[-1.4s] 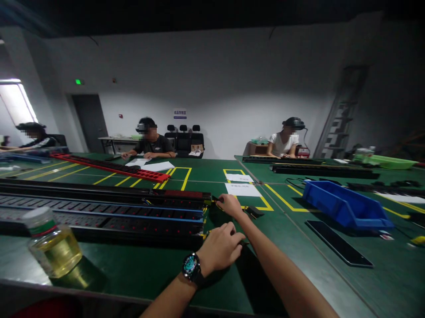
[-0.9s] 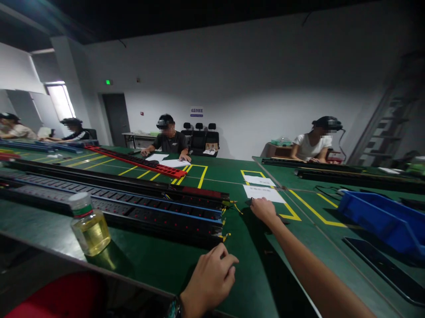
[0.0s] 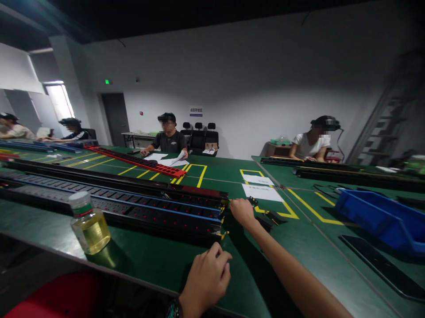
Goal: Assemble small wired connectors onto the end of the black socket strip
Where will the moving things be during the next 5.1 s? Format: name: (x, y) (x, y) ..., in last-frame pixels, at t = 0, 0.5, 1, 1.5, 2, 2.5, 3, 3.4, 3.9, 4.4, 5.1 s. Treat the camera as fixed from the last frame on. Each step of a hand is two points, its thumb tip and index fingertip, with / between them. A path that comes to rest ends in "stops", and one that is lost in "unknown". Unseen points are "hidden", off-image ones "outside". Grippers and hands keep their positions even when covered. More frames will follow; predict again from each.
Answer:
right hand: (233, 204)/(233, 208) (256, 205)/(259, 212) (290, 212)/(287, 217) (280, 217)/(279, 224) (276, 220)/(276, 226) (276, 220)/(276, 226) (275, 216)/(274, 221) (276, 214)/(274, 219) (273, 219)/(272, 224) unknown

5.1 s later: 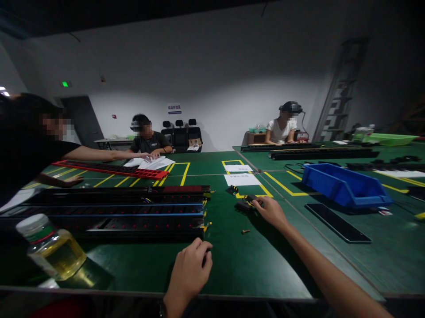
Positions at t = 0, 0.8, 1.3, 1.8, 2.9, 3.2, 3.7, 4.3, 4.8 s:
right hand: (254, 201)/(253, 205) (254, 201)/(253, 206) (254, 201)/(253, 206) (254, 201)/(253, 206) (255, 199)/(254, 204) (251, 202)/(250, 205) (245, 209)/(246, 210) stops

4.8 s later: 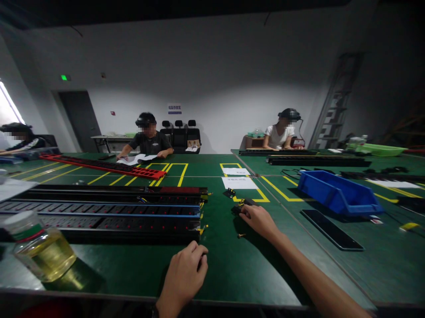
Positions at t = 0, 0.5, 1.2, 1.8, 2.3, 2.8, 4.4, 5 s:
black connector block: (237, 210) (237, 210) (237, 210) (239, 207) (248, 210) (251, 210) hidden hidden
left hand: (201, 256)/(207, 256) (201, 256)/(208, 256) (201, 256)/(208, 256) (200, 255)/(207, 256) (200, 255)/(207, 255) (200, 255)/(207, 254) (231, 246)/(231, 243) (241, 238)/(242, 237)
right hand: (242, 214)/(243, 216) (242, 215)/(244, 217) (240, 215)/(244, 219) (241, 209)/(246, 216) (245, 206)/(245, 211) (249, 202)/(244, 204) unknown

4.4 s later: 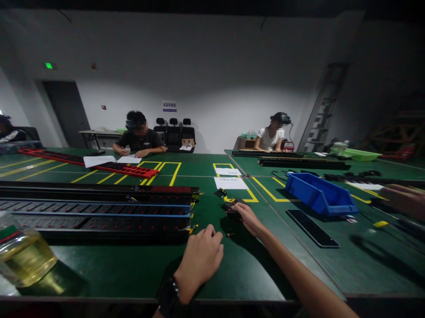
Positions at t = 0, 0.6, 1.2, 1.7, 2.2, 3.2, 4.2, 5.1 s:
left hand: (220, 245)/(220, 243) (229, 237)/(231, 237) (209, 225)/(207, 227) (195, 215)/(190, 222) (193, 220)/(190, 225) (190, 221)/(189, 225) (198, 230)/(195, 228) (191, 232)/(197, 232)

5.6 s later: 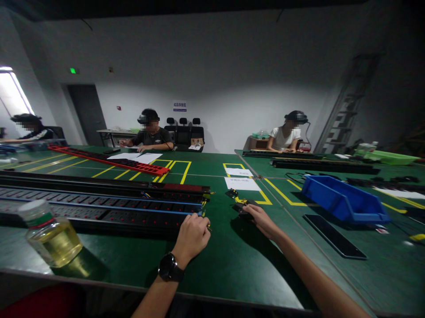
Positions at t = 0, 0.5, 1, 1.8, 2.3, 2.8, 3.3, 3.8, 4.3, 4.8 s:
black connector block: (244, 212) (244, 211) (246, 212) (228, 217) (210, 230) stops
left hand: (203, 228)/(208, 229) (203, 228)/(208, 230) (203, 227)/(204, 225) (208, 225)/(205, 229) (216, 234)/(205, 229) (212, 233)/(205, 229) (210, 233)/(205, 230) (205, 230)/(204, 230) stops
right hand: (242, 207)/(246, 213) (243, 207)/(244, 212) (246, 206)/(246, 209) (233, 221)/(232, 223) (218, 235)/(218, 235) (218, 235)/(220, 233) (216, 232)/(216, 228) (219, 226)/(218, 228) (226, 221)/(226, 221) (226, 221)/(226, 221)

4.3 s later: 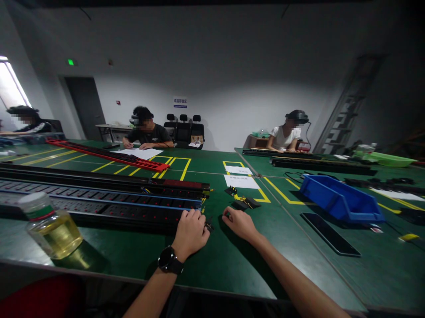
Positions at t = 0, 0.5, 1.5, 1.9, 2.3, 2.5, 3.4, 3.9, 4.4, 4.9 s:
left hand: (205, 227)/(204, 226) (205, 227)/(203, 226) (204, 226)/(203, 225) (204, 226)/(203, 226) (204, 226)/(203, 226) (204, 226)/(203, 226) (204, 226)/(203, 225) (205, 223)/(204, 225) (200, 216)/(201, 220) (206, 226)/(206, 232)

